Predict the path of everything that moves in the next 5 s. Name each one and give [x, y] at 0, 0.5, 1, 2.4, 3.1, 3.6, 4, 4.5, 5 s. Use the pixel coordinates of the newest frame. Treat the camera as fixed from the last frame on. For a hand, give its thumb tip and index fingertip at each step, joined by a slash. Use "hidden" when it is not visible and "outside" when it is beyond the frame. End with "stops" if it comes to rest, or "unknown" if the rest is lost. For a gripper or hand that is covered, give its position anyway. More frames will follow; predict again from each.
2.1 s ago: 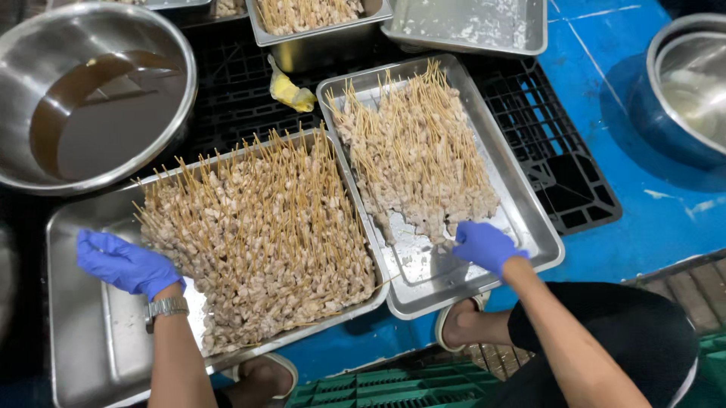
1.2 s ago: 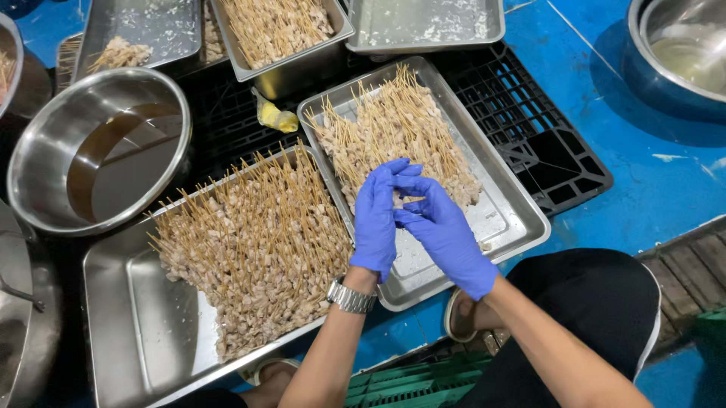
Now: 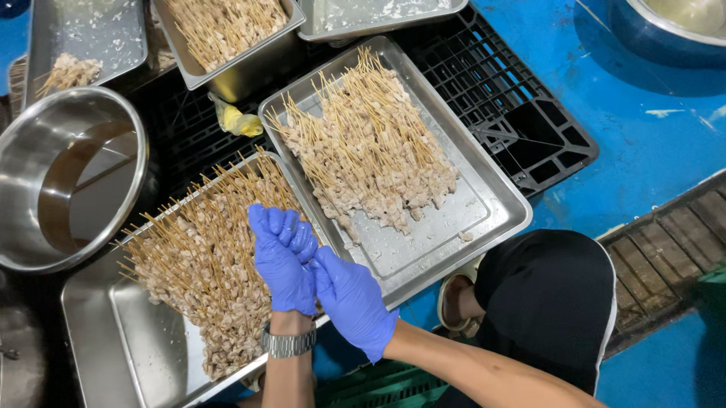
meat skewer: [304, 252] [293, 219] [486, 73] [290, 238] [281, 237] [275, 239] [283, 249] [282, 251] [274, 231]
left hand: [250, 208]/[276, 234] [250, 190]/[288, 205] [467, 225]/[477, 220] [224, 238]/[234, 217] [217, 230]/[239, 215] [217, 232]/[266, 222] [216, 234]/[260, 246] [219, 234]/[260, 245] [194, 232]/[202, 205]
right hand: [315, 266]/[316, 264] [323, 247]/[321, 241] [489, 113]/[475, 127] [328, 251]/[324, 240] [319, 256]/[318, 246] [313, 258]/[308, 275] [312, 260]/[300, 262] [309, 260]/[299, 260] [307, 255]/[303, 249]

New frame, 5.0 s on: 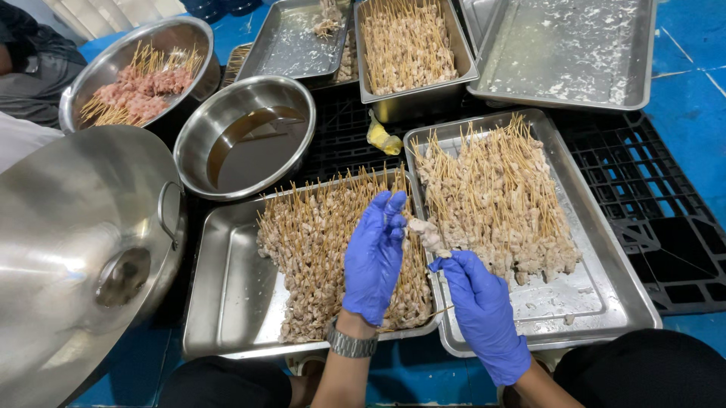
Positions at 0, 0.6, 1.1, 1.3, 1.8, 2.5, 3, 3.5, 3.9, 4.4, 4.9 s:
meat skewer: [430, 238] [413, 248] [413, 248] [414, 248] [415, 249] [299, 211] [266, 269] [276, 254] [266, 264] stops
left hand: [374, 212]/[384, 195] [366, 218]/[381, 213] [372, 220]/[381, 206] [378, 221]/[383, 207] [388, 227]/[396, 213] [317, 232]/[329, 226] [253, 269]/[255, 268] [280, 244]/[273, 242] [259, 252]/[259, 254] [264, 238]/[264, 224] [258, 247]/[251, 233]
right hand: [447, 270]/[442, 263] [436, 277]/[435, 267] [434, 279]/[433, 268] [434, 277]/[433, 268] [434, 278]/[432, 270] [415, 282]/[414, 257] [422, 258]/[419, 238] [431, 253]/[426, 237] [415, 254]/[413, 239] [409, 255]/[406, 241] [408, 258]/[406, 245]

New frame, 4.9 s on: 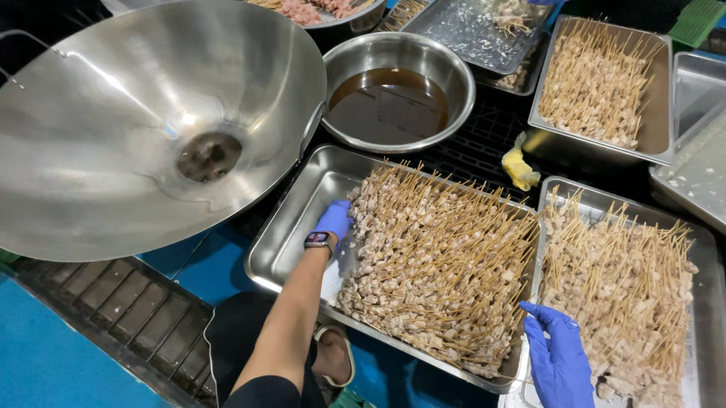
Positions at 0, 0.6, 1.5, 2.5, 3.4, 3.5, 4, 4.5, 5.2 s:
bunch of meat skewers: hidden hidden [574, 365] outside stops
left hand: [355, 212]/[355, 195] [361, 209]/[359, 197] [368, 224]/[354, 222] [465, 293]/[460, 276] [459, 288]/[455, 270] [457, 288]/[454, 270] [460, 291]/[457, 273] [466, 294]/[462, 276] [469, 294]/[465, 275]
right hand: [528, 325]/[528, 308] [520, 323]/[522, 306] [530, 341]/[547, 339] [657, 360]/[685, 364] [671, 375]/[671, 379] [674, 378]/[669, 382] [673, 395]/[661, 395] [630, 391]/[646, 404] [621, 359]/[638, 354]

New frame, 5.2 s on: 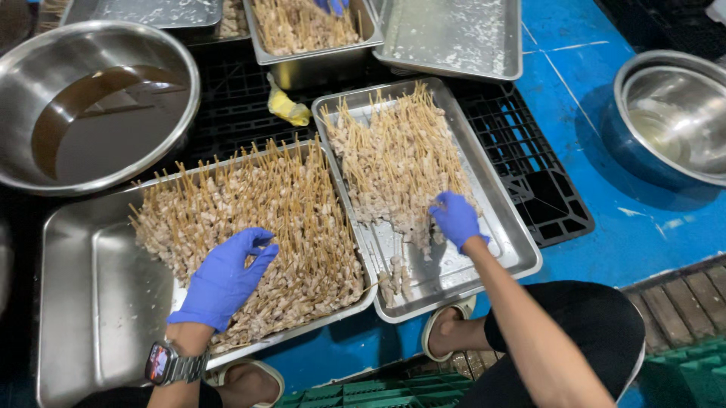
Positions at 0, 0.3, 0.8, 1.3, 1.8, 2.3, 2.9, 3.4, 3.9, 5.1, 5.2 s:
piece of pale meat: hidden hidden hidden hidden hidden hidden [352, 240] [354, 240] [358, 238] [315, 225] [319, 224]
left hand: [275, 252]/[266, 237] [277, 247]/[269, 233] [277, 246]/[269, 232] [271, 249]/[264, 235] [272, 248]/[264, 234] [277, 248]/[269, 234] [362, 255]/[357, 243] [357, 257]/[343, 248] [357, 258]/[349, 248] [322, 236]/[318, 226] [325, 237]/[318, 221]
right hand: [429, 204]/[438, 193] [431, 189]/[431, 185] [429, 211]/[424, 216] [433, 188]/[431, 181] [417, 192]/[419, 193] [419, 234]/[415, 235] [368, 235]/[358, 216] [361, 249]/[354, 233] [363, 248]/[356, 235] [402, 259]/[419, 258] [391, 257]/[411, 252]

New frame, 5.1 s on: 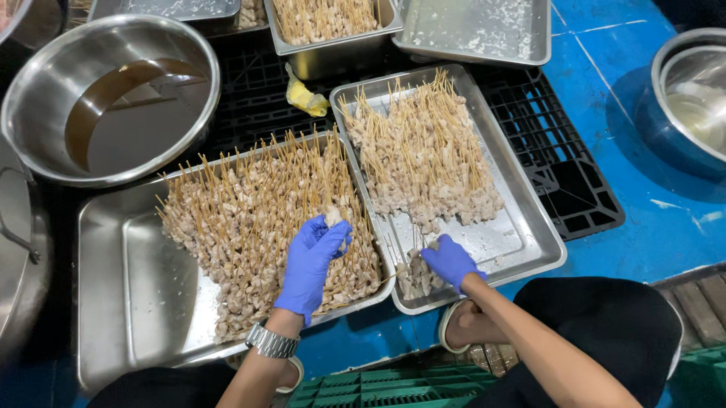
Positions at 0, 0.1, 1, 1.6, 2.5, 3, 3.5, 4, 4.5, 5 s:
bunch of meat skewers: [417, 272] [416, 270] [421, 246] [446, 243] [445, 246] [441, 247] [437, 247] [439, 245] [433, 245] [431, 207]
piece of pale meat: [334, 216] [338, 216] [341, 226] [438, 259] hidden hidden hidden hidden hidden hidden
thin bamboo skewer: [387, 278] [387, 278] [387, 278] [387, 278] [387, 278] [387, 278] [397, 276] [368, 256] hidden hidden
left hand: [341, 228]/[337, 217] [343, 228]/[337, 213] [347, 238]/[340, 220] [442, 269]/[435, 253] [444, 263]/[436, 233] [440, 287]/[439, 268] [389, 279]/[389, 271] [371, 268]/[372, 256] [358, 250]/[353, 241] [203, 249]/[201, 232]
right hand: [420, 250]/[438, 250] [409, 248]/[430, 244] [425, 227]/[427, 224] [447, 235]/[448, 228] [458, 244]/[452, 234] [447, 239]/[450, 233] [442, 235]/[448, 230] [442, 233]/[445, 227] [444, 232]/[446, 229] [442, 194]/[443, 183]

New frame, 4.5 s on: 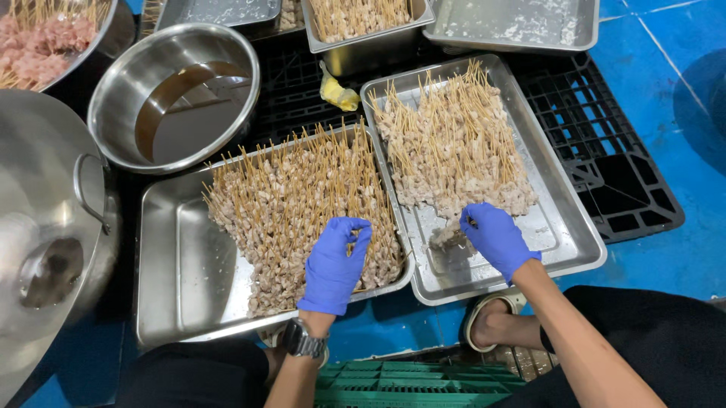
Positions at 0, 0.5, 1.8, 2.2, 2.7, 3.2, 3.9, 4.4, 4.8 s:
bunch of meat skewers: [453, 236] [445, 194] [218, 207] [212, 204] [211, 211] hidden hidden hidden hidden
left hand: [368, 233]/[364, 224] [229, 224]/[228, 209] [240, 237]/[196, 213] [238, 236]/[193, 208] [228, 257]/[191, 226] [216, 263]/[206, 238] [310, 221]/[307, 208] [310, 225]/[304, 210] [306, 224]/[300, 208]
right hand: [464, 223]/[465, 220] [451, 181]/[453, 171] [195, 200]/[201, 188] [183, 196]/[183, 185] [264, 134]/[264, 124] [463, 158]/[471, 151] [435, 165]/[451, 140] [437, 165]/[446, 154] [439, 165]/[447, 156]

